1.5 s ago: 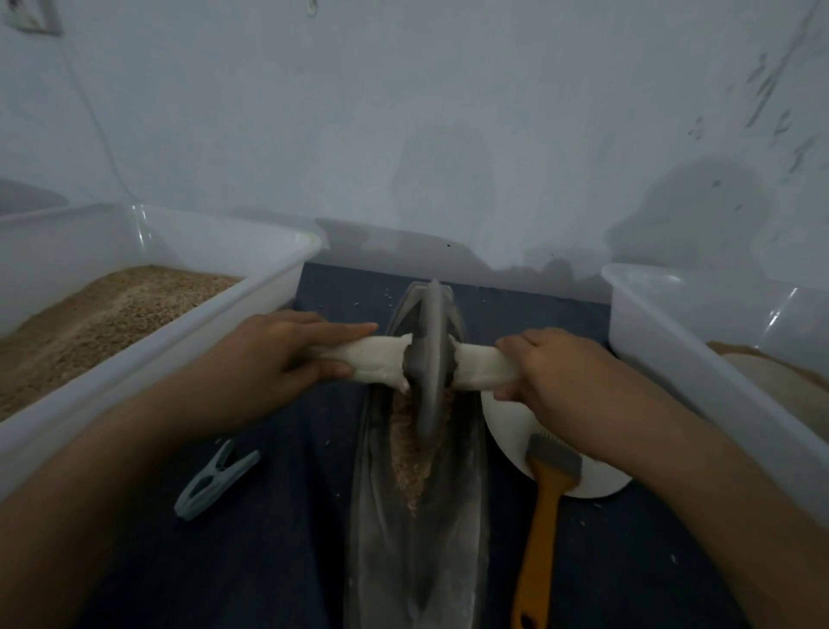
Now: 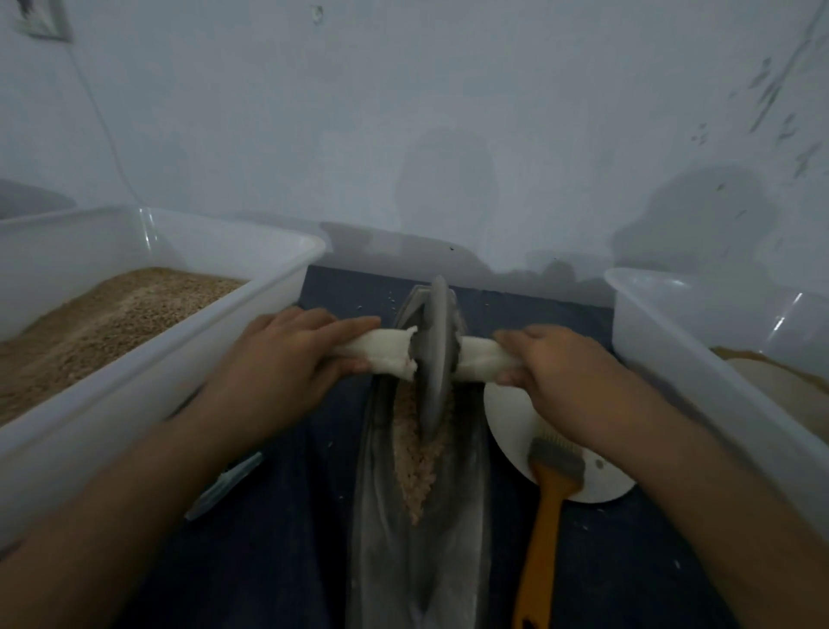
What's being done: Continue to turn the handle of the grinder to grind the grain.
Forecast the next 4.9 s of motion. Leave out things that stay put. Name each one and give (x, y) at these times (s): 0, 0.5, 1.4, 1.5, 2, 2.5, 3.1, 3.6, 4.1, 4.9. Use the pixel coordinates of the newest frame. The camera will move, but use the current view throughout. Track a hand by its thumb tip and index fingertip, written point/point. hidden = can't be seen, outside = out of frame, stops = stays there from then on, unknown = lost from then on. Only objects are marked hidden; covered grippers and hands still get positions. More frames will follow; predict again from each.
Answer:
metal grinding wheel with white handles: (438, 355) (441, 425) (439, 410) (436, 379) (437, 404) (435, 347) (438, 375) (440, 414) (437, 346) (438, 349)
left hand: (366, 359)/(382, 308) (352, 412)/(399, 368) (353, 401)/(400, 366) (363, 379)/(395, 335) (351, 405)/(396, 367) (367, 355)/(381, 298) (368, 374)/(399, 325) (348, 410)/(397, 370) (369, 349)/(380, 294) (370, 350)/(381, 297)
right hand: (491, 358)/(479, 327) (491, 455)/(476, 398) (482, 422)/(489, 398) (489, 373)/(477, 362) (484, 413)/(481, 390) (490, 352)/(472, 306) (488, 377)/(481, 366) (479, 445)/(498, 420) (481, 352)/(475, 309) (481, 354)/(475, 312)

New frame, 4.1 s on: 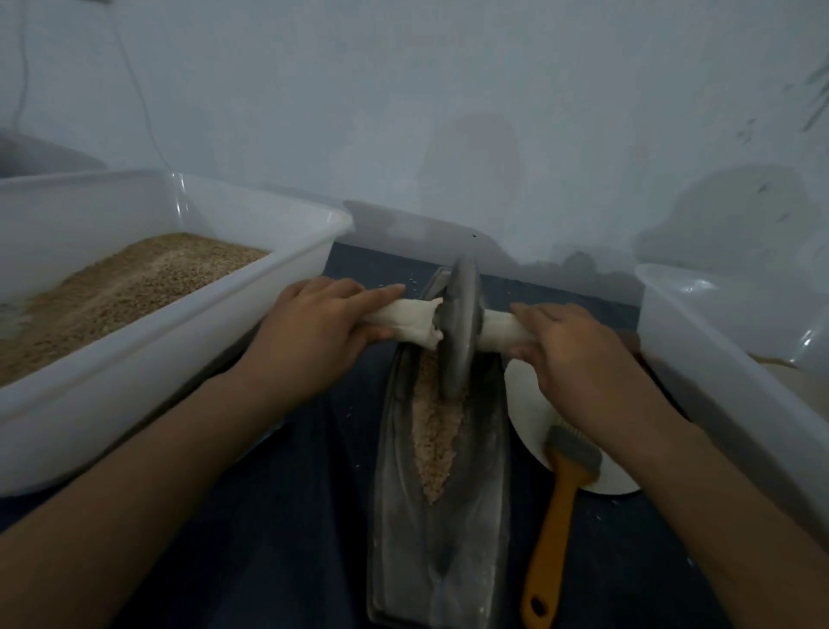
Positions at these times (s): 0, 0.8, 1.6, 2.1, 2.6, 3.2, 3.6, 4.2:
metal grinding wheel with white handles: (460, 327) (461, 330) (456, 332) (464, 395) (459, 347) (462, 336) (462, 403) (460, 358)
left hand: (393, 325)/(407, 271) (394, 325)/(408, 274) (390, 329)/(404, 279) (377, 384)/(422, 357) (391, 347)/(417, 299) (395, 334)/(410, 277) (373, 384)/(424, 347) (389, 349)/(415, 304)
right hand: (505, 336)/(501, 294) (505, 338)/(500, 296) (505, 341)/(499, 313) (504, 422)/(512, 397) (497, 362)/(494, 340) (505, 346)/(500, 315) (511, 448)/(505, 402) (506, 375)/(495, 354)

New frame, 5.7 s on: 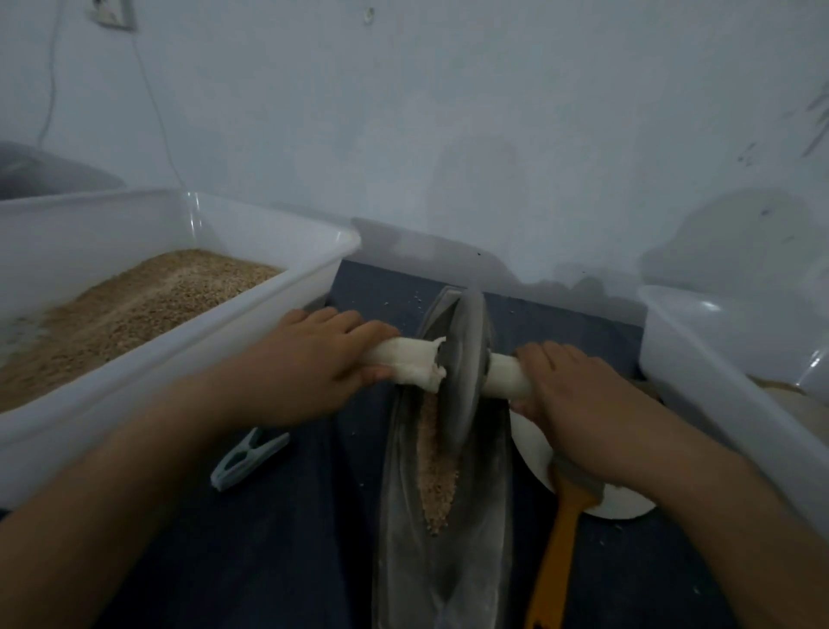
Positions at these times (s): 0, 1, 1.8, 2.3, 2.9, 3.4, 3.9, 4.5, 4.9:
metal grinding wheel with white handles: (465, 370) (457, 418) (456, 414) (460, 376) (468, 354) (456, 401) (458, 395) (466, 363) (455, 400)
left hand: (395, 362)/(412, 326) (372, 402)/(392, 393) (375, 401)/(392, 392) (392, 370)/(396, 346) (403, 347)/(401, 307) (384, 391)/(393, 383) (388, 390)/(403, 371) (397, 356)/(405, 320) (384, 393)/(400, 380)
right hand: (497, 389)/(501, 371) (516, 463)/(548, 457) (510, 439)/(541, 443) (490, 395)/(515, 398) (498, 368)/(508, 347) (492, 418)/(534, 428) (490, 417)/(532, 419) (491, 380)/(506, 365) (488, 419)/(527, 423)

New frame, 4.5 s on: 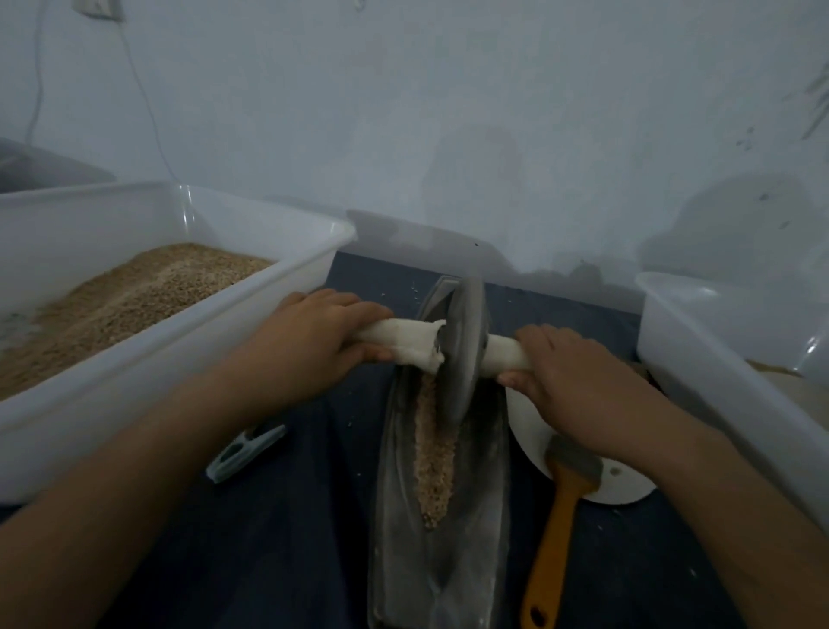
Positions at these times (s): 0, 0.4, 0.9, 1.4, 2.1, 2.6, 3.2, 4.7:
metal grinding wheel with white handles: (462, 351) (451, 389) (457, 387) (463, 345) (463, 346) (455, 402) (451, 403) (451, 390)
left hand: (392, 346)/(400, 309) (378, 382)/(395, 370) (379, 381)/(404, 364) (395, 338)/(402, 293) (395, 340)/(402, 296) (387, 384)/(401, 376) (382, 392)/(403, 375) (391, 391)/(407, 364)
right hand: (487, 368)/(503, 354) (484, 407)/(523, 411) (487, 412)/(525, 411) (490, 364)/(504, 346) (493, 362)/(503, 352) (491, 424)/(536, 429) (490, 428)/(541, 431) (488, 417)/(541, 418)

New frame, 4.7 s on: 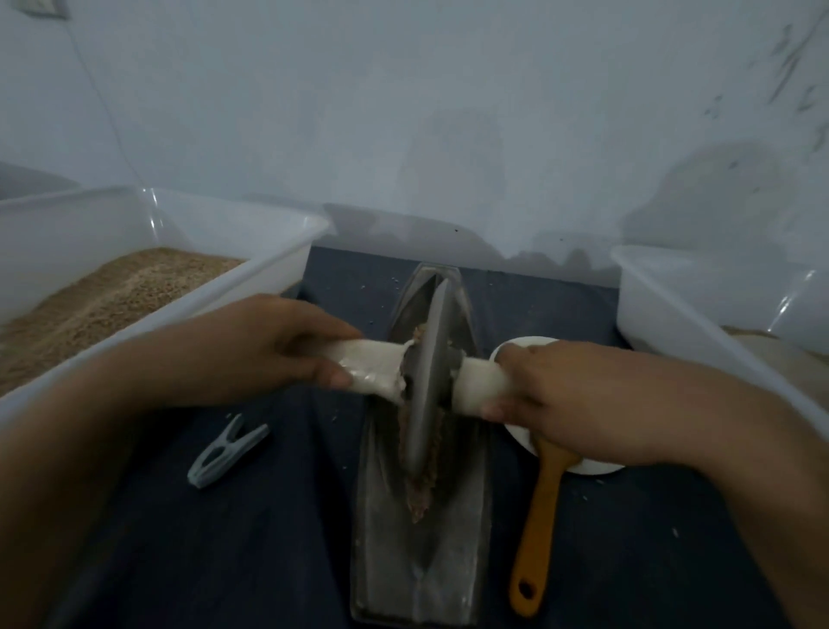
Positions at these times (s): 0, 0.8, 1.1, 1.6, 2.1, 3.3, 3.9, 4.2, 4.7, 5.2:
metal grinding wheel with white handles: (429, 376) (428, 390) (433, 358) (429, 398) (440, 334) (432, 385) (431, 401) (437, 351) (424, 404) (435, 350)
left hand: (368, 381)/(385, 353) (351, 391)/(382, 353) (372, 366)/(383, 334) (338, 404)/(382, 366) (370, 337)/(377, 303) (363, 391)/(397, 363) (345, 397)/(395, 361) (368, 349)/(387, 315) (344, 405)/(389, 373) (369, 351)/(385, 313)
right hand: (468, 400)/(520, 396) (465, 420)/(524, 407) (465, 374)/(506, 374) (469, 423)/(532, 411) (467, 348)/(476, 326) (471, 417)/(510, 407) (473, 432)/(531, 416) (463, 370)/(493, 372) (471, 433)/(524, 420) (462, 373)/(494, 371)

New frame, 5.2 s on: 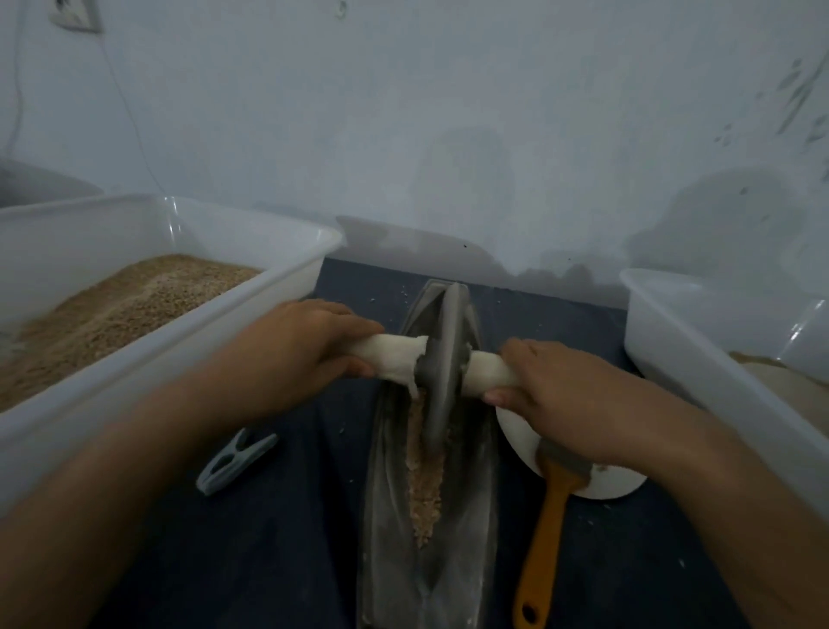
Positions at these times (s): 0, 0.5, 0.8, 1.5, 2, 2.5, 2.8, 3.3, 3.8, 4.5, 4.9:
metal grinding wheel with white handles: (444, 367) (446, 370) (446, 366) (447, 355) (442, 378) (434, 419) (445, 363) (434, 420) (444, 371) (442, 367) (436, 402)
left hand: (379, 366)/(396, 328) (376, 368)/(395, 336) (377, 363)/(394, 330) (376, 356)/(390, 319) (381, 377)/(395, 353) (365, 410)/(386, 400) (380, 359)/(392, 326) (369, 414)/(392, 398) (379, 371)/(399, 335) (379, 365)/(395, 324) (382, 384)/(387, 393)
right hand: (471, 391)/(503, 390) (475, 389)/(508, 392) (471, 390)/(501, 392) (472, 373)/(484, 356) (474, 394)/(510, 398) (480, 447)/(530, 440) (473, 381)/(495, 381) (477, 448)/(530, 441) (470, 395)/(494, 390) (467, 391)/(499, 382) (474, 422)/(513, 419)

